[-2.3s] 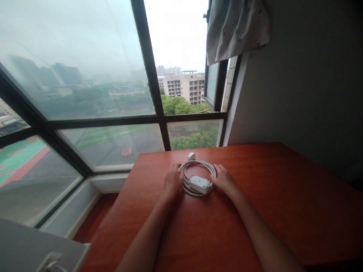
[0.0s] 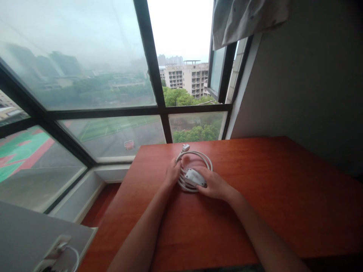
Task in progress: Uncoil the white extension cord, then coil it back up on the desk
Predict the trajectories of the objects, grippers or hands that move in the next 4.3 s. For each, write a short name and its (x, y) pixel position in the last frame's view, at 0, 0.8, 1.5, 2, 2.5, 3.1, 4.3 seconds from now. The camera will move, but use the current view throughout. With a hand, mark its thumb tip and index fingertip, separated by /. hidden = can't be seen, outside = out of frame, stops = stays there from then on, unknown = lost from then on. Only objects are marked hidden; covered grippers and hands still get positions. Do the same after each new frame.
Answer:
white extension cord: (194, 173) (195, 171) (195, 171) (197, 170) (201, 169) stops
left hand: (181, 162)/(182, 164) (180, 160)/(183, 163) (183, 160)/(187, 156) (188, 159)/(190, 153) (185, 158)/(188, 156) (181, 157)/(183, 158) (187, 160)/(187, 158)
right hand: (199, 187)/(191, 169) (203, 176)/(197, 163) (205, 167)/(201, 164) (212, 161)/(214, 157) (224, 156)/(222, 156) (236, 151)/(226, 149) (228, 154)/(225, 155)

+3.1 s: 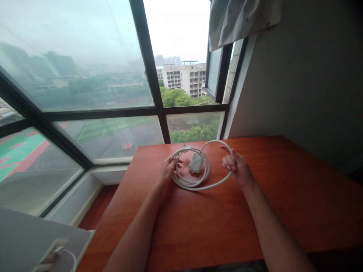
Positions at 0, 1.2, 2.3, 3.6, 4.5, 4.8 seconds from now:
white extension cord: (200, 167) (200, 168) (201, 165) (202, 166) (205, 163) (202, 160)
left hand: (178, 157)/(180, 158) (184, 160)/(184, 158) (174, 154)/(175, 158) (191, 160)/(193, 153) (207, 166)/(209, 156) (229, 186)/(231, 186)
right hand: (232, 151)/(223, 148) (225, 154)/(222, 155) (248, 149)/(249, 145) (244, 148)/(237, 148) (227, 154)/(218, 153) (225, 154)/(217, 154)

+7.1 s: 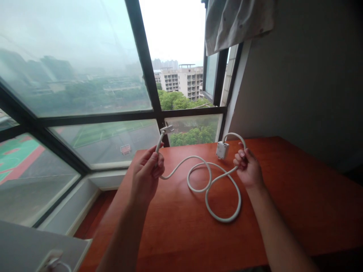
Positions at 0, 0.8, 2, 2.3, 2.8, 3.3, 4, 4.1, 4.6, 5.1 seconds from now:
white extension cord: (210, 180) (216, 177) (213, 178) (210, 181) (211, 186) (210, 188) (206, 165) (207, 165) (197, 173) (202, 172)
left hand: (160, 155)/(163, 145) (209, 170)/(211, 166) (185, 158)/(184, 151) (186, 154)/(184, 151) (195, 154)/(197, 157) (192, 160)/(192, 163) unknown
right hand: (247, 150)/(239, 147) (238, 153)/(233, 146) (217, 162)/(211, 157) (216, 163)/(211, 158) (218, 162)/(211, 155) (218, 164)/(209, 160) (254, 157)/(251, 160) (256, 158)/(254, 161) (232, 165)/(237, 172) (238, 156)/(240, 166)

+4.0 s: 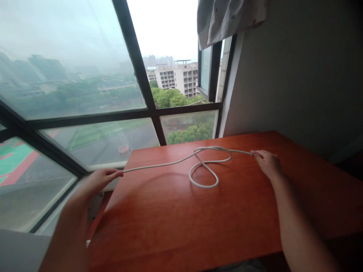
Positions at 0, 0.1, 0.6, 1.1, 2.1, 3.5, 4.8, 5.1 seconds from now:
white extension cord: (203, 162) (203, 162) (193, 171) (197, 169) (211, 173) (217, 178) (212, 177) (213, 177)
right hand: (249, 152)/(247, 155) (251, 152)/(250, 156) (228, 161)/(233, 167) (234, 152)/(236, 161) unknown

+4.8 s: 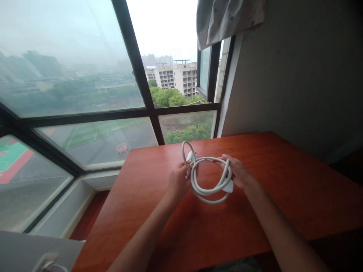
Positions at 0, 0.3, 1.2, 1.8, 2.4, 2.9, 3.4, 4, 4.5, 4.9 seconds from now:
white extension cord: (209, 177) (210, 177) (191, 168) (182, 174) (183, 175) (188, 166) (192, 165) (197, 170) (204, 162) (197, 158)
left hand: (191, 173)/(196, 171) (191, 176)/(196, 175) (166, 162)/(168, 159) (162, 160)/(160, 168) (170, 156)/(172, 166) (179, 173)/(180, 176) (168, 180)/(169, 181) (162, 160)/(162, 162) (144, 156)/(143, 157) (137, 154)/(137, 154)
right hand: (221, 156)/(216, 162) (223, 154)/(219, 159) (260, 148)/(259, 155) (218, 164)/(216, 171) (175, 198)/(184, 199) (186, 171)/(195, 179) (199, 166)/(210, 175) (232, 168)/(229, 174) (260, 163)/(260, 168) (252, 154)/(253, 160)

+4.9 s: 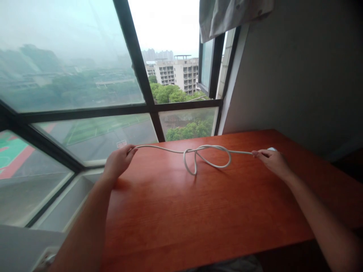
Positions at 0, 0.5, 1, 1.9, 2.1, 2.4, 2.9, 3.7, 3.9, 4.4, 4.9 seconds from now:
white extension cord: (199, 155) (179, 152) (185, 151) (190, 155) (189, 156) (189, 157) (196, 160) (191, 158) (191, 160) stops
left hand: (137, 150)/(137, 151) (142, 137)/(140, 132) (168, 151)/(164, 147) (152, 146)/(147, 144) (143, 145)/(139, 143) (159, 153)/(156, 150) (181, 171)/(183, 170) (180, 171)/(182, 174) (180, 171)/(182, 174) (180, 172)/(182, 175) (179, 171)/(183, 171)
right hand: (254, 152)/(255, 158) (234, 151)/(238, 158) (241, 139)/(239, 147) (240, 140)/(241, 142) (239, 142)/(240, 140) (238, 145)/(237, 138) (235, 154)/(232, 145) (203, 156)/(204, 159) (207, 156)/(208, 159) (219, 147)/(217, 152) (204, 164)/(207, 168)

